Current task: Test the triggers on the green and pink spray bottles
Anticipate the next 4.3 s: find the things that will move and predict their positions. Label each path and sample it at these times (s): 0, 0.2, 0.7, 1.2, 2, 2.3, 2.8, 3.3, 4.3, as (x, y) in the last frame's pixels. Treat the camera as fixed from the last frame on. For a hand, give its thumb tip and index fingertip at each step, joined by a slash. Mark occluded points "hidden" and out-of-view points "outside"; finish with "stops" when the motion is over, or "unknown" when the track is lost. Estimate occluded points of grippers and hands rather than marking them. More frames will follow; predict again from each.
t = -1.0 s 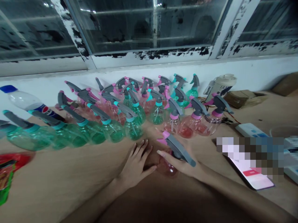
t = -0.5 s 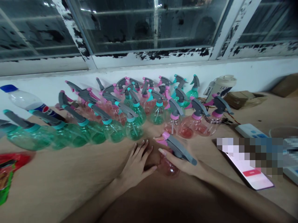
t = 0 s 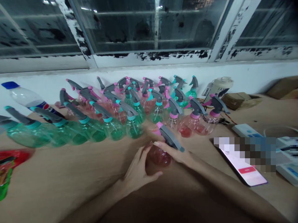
pink spray bottle: (163, 147) (159, 147) (153, 135) (153, 122) stops
pink spray bottle: (173, 119) (173, 119) (173, 119) (173, 119) (171, 119) (173, 123) (180, 150) (178, 154) (181, 145)
left hand: (159, 171)/(152, 145) (159, 167)/(151, 143) (154, 150)/(145, 132) (148, 156)/(149, 145) (161, 178)/(166, 164) (161, 177)/(158, 155) (178, 177)/(165, 147) (178, 176)/(169, 147) (161, 155)/(162, 143)
right hand: (155, 143)/(154, 136) (149, 145)/(150, 128) (154, 142)/(160, 133) (152, 127)/(159, 119) (172, 123)/(181, 116) (170, 129)/(180, 123) (179, 162)/(187, 150) (171, 151)/(173, 140) (175, 139)/(176, 137)

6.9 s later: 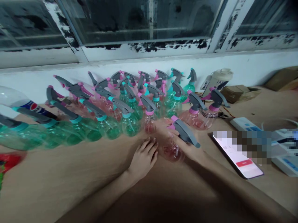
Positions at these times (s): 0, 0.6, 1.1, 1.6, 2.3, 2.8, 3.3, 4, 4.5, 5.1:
pink spray bottle: (176, 142) (176, 143) (180, 145) (180, 143) (180, 141) (170, 117) stops
pink spray bottle: (191, 114) (191, 114) (191, 114) (191, 114) (191, 114) (191, 114) (191, 114) (192, 118) (174, 157) (176, 168)
left hand: (156, 153)/(159, 145) (156, 153)/(159, 144) (156, 152)/(159, 144) (156, 153)/(159, 144) (156, 152)/(158, 144) (155, 153)/(158, 144) (155, 152)/(158, 144) (154, 152)/(158, 144) (168, 176)/(163, 147) (177, 190)/(171, 157)

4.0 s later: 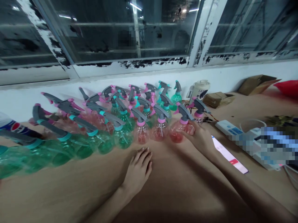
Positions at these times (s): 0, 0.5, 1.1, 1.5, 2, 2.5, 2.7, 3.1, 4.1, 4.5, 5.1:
pink spray bottle: (182, 126) (168, 167) (170, 179) (173, 177) (176, 170) (172, 164) stops
left hand: (149, 163)/(152, 154) (165, 188)/(157, 157) (174, 202)/(166, 167) (175, 206)/(166, 164) (167, 194)/(160, 156) (163, 182)/(158, 156) (162, 180)/(157, 156) (162, 179)/(157, 158) (162, 180)/(157, 161) (161, 177)/(157, 160) (161, 177)/(157, 160)
right hand: (181, 129)/(187, 122) (170, 181)/(176, 168) (161, 173)/(159, 161) (164, 166)/(166, 166) (168, 160)/(168, 157) (166, 154)/(164, 152) (163, 151)/(164, 151) (163, 154)/(163, 153) (162, 153)/(166, 156) (163, 155)/(164, 153) (164, 155)/(164, 151)

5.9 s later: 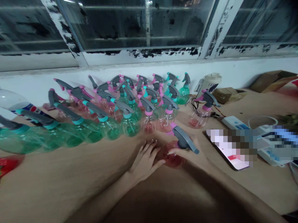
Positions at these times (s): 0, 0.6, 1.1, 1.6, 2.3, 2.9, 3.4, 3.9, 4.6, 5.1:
pink spray bottle: (178, 147) (189, 144) (188, 116) (187, 113) stops
pink spray bottle: (203, 111) (203, 111) (203, 111) (206, 108) (215, 107) (198, 144) (185, 143) (182, 141) (180, 134) (178, 128)
left hand: (164, 161)/(161, 149) (164, 162)/(161, 149) (164, 163)/(160, 149) (165, 162)/(160, 148) (164, 162)/(160, 147) (159, 155)/(159, 147) (156, 155)/(159, 147) stops
right hand: (166, 150)/(174, 148) (188, 147)/(189, 140) (188, 113)/(190, 113) (193, 119)/(196, 111) (208, 106)/(210, 107) (187, 149)/(188, 144) (176, 154)/(182, 126) (173, 139)/(170, 137) (171, 134)/(175, 135) (168, 131)/(174, 133)

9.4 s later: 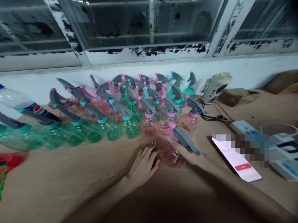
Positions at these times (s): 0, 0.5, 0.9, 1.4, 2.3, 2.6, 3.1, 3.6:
right hand: (169, 139)/(174, 142) (169, 139)/(175, 143) (169, 141)/(172, 135) (168, 140)/(174, 143) (168, 142)/(175, 145) (167, 142)/(171, 143) (168, 143)/(167, 131) (169, 142)/(173, 144)

